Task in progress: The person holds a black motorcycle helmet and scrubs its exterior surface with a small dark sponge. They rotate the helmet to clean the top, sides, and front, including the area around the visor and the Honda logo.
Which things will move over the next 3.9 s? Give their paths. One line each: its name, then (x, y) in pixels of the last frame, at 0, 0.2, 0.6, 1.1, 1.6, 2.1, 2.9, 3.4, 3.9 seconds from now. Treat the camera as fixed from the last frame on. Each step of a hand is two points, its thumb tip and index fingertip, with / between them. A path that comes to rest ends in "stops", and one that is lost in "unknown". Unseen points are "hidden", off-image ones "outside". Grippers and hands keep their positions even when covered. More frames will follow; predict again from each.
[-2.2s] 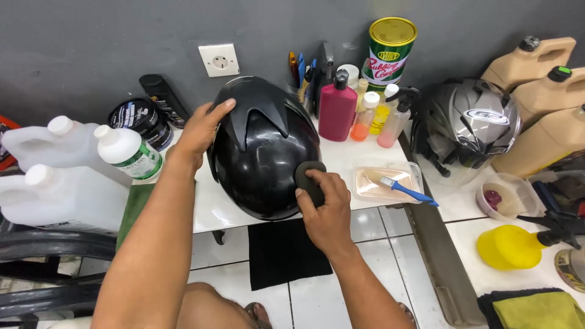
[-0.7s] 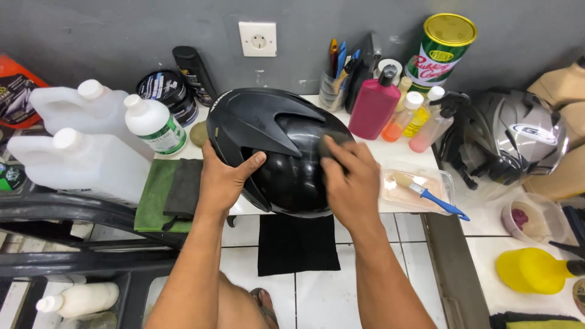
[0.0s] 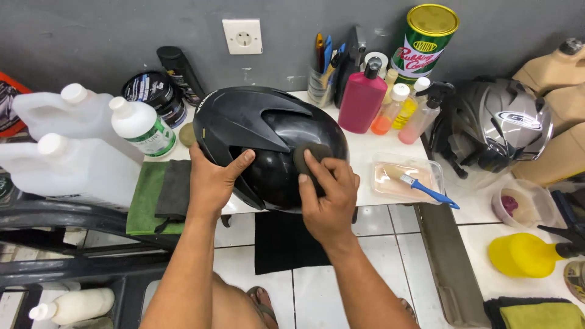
black Honda motorcycle helmet: (271, 146) (272, 143) (273, 146) (268, 148) (258, 149) (267, 147) (270, 147) stops
small dark round sponge: (311, 160) (345, 144) (343, 145) (307, 156) (264, 120) (293, 162) (338, 147) (309, 166) (311, 185)
left hand: (259, 143)/(205, 136) (261, 140)/(210, 134) (265, 139)/(206, 136) (249, 139)/(214, 112) (246, 139)/(203, 117) (248, 135)/(205, 116) (248, 139)/(207, 119) stops
right hand: (306, 175)/(306, 151) (340, 160)/(343, 140) (343, 153)/(343, 135) (304, 165)/(299, 148) (268, 129)/(261, 118) (298, 173)/(288, 160) (337, 154)/(338, 137) (308, 170)/(300, 154) (309, 199)/(306, 185)

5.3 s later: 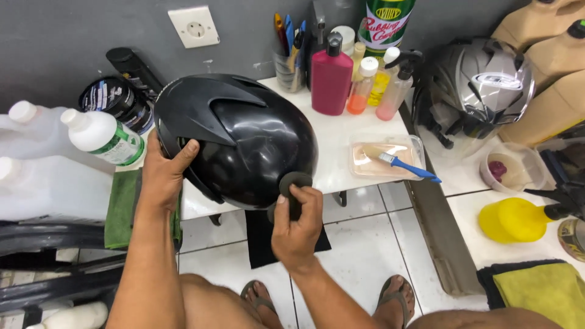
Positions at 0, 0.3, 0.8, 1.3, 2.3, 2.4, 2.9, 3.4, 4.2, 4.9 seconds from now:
black Honda motorcycle helmet: (238, 141) (240, 141) (240, 140) (237, 138) (238, 138) (237, 137) (234, 139) (237, 137) (228, 143) (224, 142)
small dark round sponge: (294, 188) (302, 203) (288, 183) (287, 105) (314, 142) (313, 137) (291, 122) (278, 143) (309, 105) (264, 133)
left hand: (197, 136)/(169, 119) (205, 136)/(172, 119) (208, 138)/(170, 121) (209, 135)/(166, 121) (210, 132)/(166, 120) (209, 131)/(165, 120) (211, 134)/(168, 122) (210, 130)/(167, 119) (119, 165)/(153, 176) (169, 139)/(175, 147)
right hand: (286, 195)/(289, 189) (311, 198)/(311, 192) (282, 196)/(279, 185) (291, 115)/(287, 104) (317, 149)/(317, 143) (314, 147)/(313, 141) (296, 134)/(287, 132) (279, 152)/(271, 153) (311, 109)/(308, 99) (265, 142)/(258, 143)

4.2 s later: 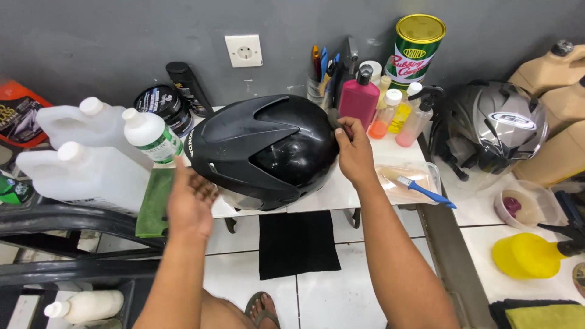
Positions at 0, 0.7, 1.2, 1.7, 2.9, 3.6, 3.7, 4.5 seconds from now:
small dark round sponge: (337, 125) (299, 144) (302, 140) (285, 149) (294, 156) (336, 161) (321, 145) (311, 131)
left hand: (176, 158)/(198, 171) (219, 141)/(222, 149) (221, 144)/(222, 146) (225, 145)/(225, 144) (224, 146)/(222, 144) (227, 148)/(226, 146) stops
right hand: (339, 129)/(337, 120) (299, 152)/(293, 152) (301, 145)/(298, 140) (279, 164)/(273, 161) (308, 171)/(290, 171) (335, 170)/(335, 154) (318, 163)/(311, 145) (310, 146)/(307, 130)

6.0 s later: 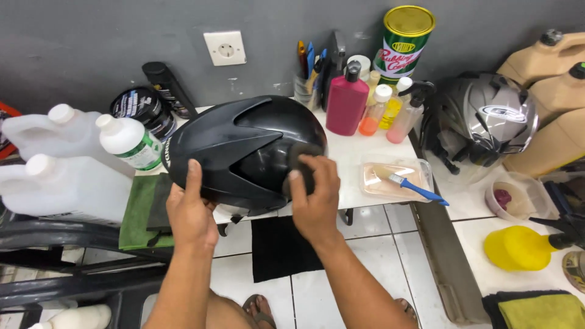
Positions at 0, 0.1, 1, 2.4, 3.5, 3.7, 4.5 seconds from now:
small dark round sponge: (303, 162) (315, 161) (324, 178) (307, 168) (307, 179) (301, 202) (314, 141)
left hand: (192, 160)/(198, 165) (201, 161)/(202, 162) (208, 154)/(200, 153) (207, 156)/(199, 153) (208, 156)/(203, 155) (207, 156)/(202, 153) (174, 202)/(214, 217)
right hand: (297, 172)/(300, 159) (312, 171)/(315, 159) (327, 182)/(328, 175) (300, 184)/(303, 177) (302, 189)/(299, 190) (298, 210)/(294, 214) (313, 155)/(314, 152)

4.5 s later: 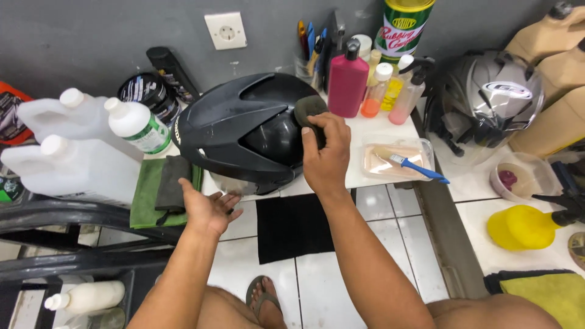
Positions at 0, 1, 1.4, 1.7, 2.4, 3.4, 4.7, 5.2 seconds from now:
small dark round sponge: (310, 113) (329, 117) (321, 131) (326, 143) (284, 145) (308, 161) (313, 142) (310, 148)
left hand: (178, 177)/(218, 194) (259, 159)/(234, 135) (242, 150)/(231, 135) (226, 151)/(239, 145) (242, 138)/(243, 131) (277, 164)/(263, 142) (274, 140)/(268, 120) (269, 137)/(264, 118)
right hand: (309, 127)/(309, 124) (329, 130)/(330, 125) (321, 140)/(322, 134) (322, 153)/(327, 139) (280, 164)/(274, 154) (299, 177)/(298, 166) (306, 158)/(301, 146) (306, 163)/(301, 153)

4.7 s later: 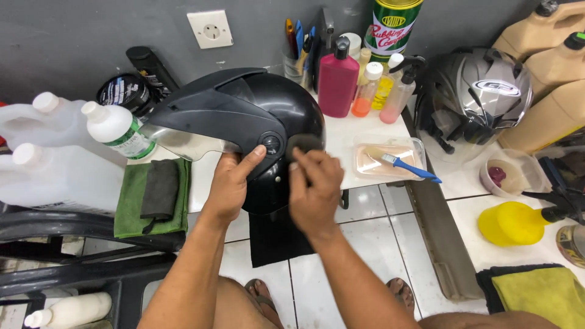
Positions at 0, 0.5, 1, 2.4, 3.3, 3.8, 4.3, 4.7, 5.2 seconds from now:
black Honda motorcycle helmet: (241, 136) (239, 136) (237, 134) (229, 134) (237, 138) (237, 141) stops
small dark round sponge: (303, 147) (301, 154) (302, 168) (280, 182) (300, 157) (288, 157) (293, 160) (296, 127) (275, 90)
left hand: (263, 147)/(256, 125) (258, 144)/(252, 123) (249, 139)/(245, 122) (239, 144)/(241, 133) (242, 146)/(240, 129) (243, 155)/(240, 137) (243, 155)/(241, 135) (243, 155)/(239, 134) (248, 158)/(249, 140)
right hand: (297, 164)/(292, 152) (297, 169)/(291, 159) (297, 183)/(294, 179) (278, 198)/(265, 194) (296, 172)/(292, 169) (286, 171)/(282, 168) (289, 173)/(284, 177) (296, 141)/(295, 143) (279, 100)/(269, 92)

